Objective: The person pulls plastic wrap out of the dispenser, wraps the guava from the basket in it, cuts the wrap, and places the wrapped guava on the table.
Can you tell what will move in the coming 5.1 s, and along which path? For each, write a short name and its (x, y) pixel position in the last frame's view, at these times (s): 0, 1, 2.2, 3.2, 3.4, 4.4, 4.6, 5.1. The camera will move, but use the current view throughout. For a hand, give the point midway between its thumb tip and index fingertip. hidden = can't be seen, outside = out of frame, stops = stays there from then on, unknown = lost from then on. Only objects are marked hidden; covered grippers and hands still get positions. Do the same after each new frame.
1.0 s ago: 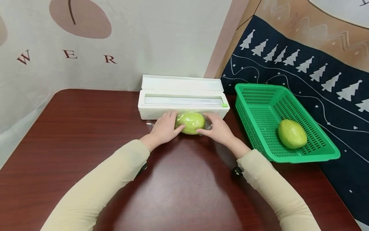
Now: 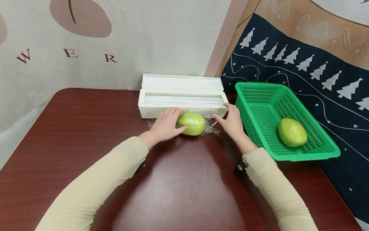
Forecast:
small green slide cutter: (225, 104) (225, 104) (224, 105) (209, 106) (205, 106) (191, 106) (191, 106) (187, 106)
left hand: (181, 119) (215, 103) (218, 105) (203, 106) (200, 106) (185, 106) (184, 106) (180, 106)

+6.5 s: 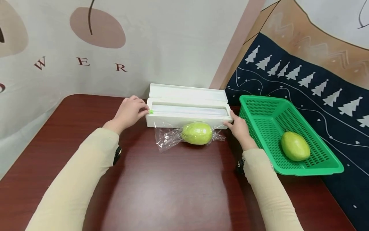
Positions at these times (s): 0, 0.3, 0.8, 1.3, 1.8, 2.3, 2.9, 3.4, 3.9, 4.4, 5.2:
green guava: (197, 133) (197, 133) (197, 133) (197, 133) (197, 133) (201, 141) (198, 139) (198, 138) (196, 138) (194, 138) (192, 141)
left hand: (142, 111) (143, 112) (151, 116) (150, 119) (163, 127) (191, 138) (187, 135) (186, 133) (183, 131) (180, 130) (156, 131)
right hand: (223, 116) (223, 116) (219, 119) (222, 122) (222, 133) unknown

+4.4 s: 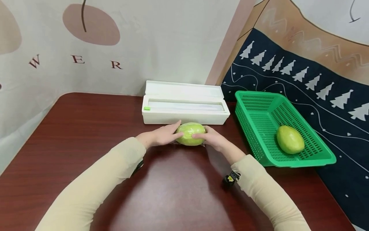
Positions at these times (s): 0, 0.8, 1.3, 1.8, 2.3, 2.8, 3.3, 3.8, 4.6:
green guava: (191, 134) (188, 137) (185, 139) (184, 138) (184, 139) (183, 141) (182, 142) (181, 143) (184, 145)
left hand: (177, 126) (153, 128) (166, 126) (171, 135) (171, 138) (171, 139) (169, 139) (168, 131) (170, 138)
right hand: (189, 133) (189, 137) (185, 137) (185, 134) (185, 138) (185, 141) (183, 143) (181, 141) (186, 145)

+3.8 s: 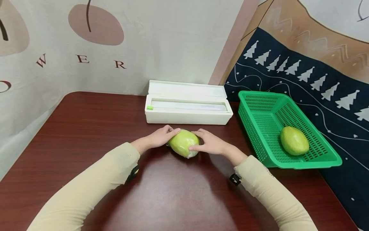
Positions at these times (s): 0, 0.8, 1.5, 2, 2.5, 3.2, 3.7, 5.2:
green guava: (184, 143) (187, 144) (176, 136) (151, 115) (129, 106) (118, 112) (111, 112) (106, 113)
left hand: (171, 130) (172, 138) (162, 132) (136, 111) (113, 103) (103, 105) (101, 96) (151, 105)
right hand: (184, 141) (189, 145) (175, 138) (152, 116) (131, 108) (117, 116) (136, 116) (220, 108)

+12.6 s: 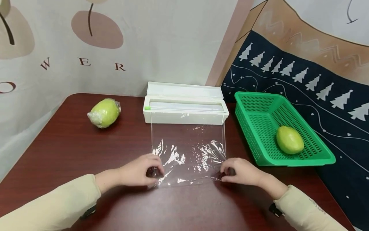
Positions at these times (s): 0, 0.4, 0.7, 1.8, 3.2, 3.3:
green guava: (290, 140) (290, 140) (290, 140) (289, 140) (287, 130) (287, 130)
left hand: (155, 177) (156, 163) unknown
right hand: (217, 175) (214, 163) (219, 167) (289, 129) (287, 124) (287, 123)

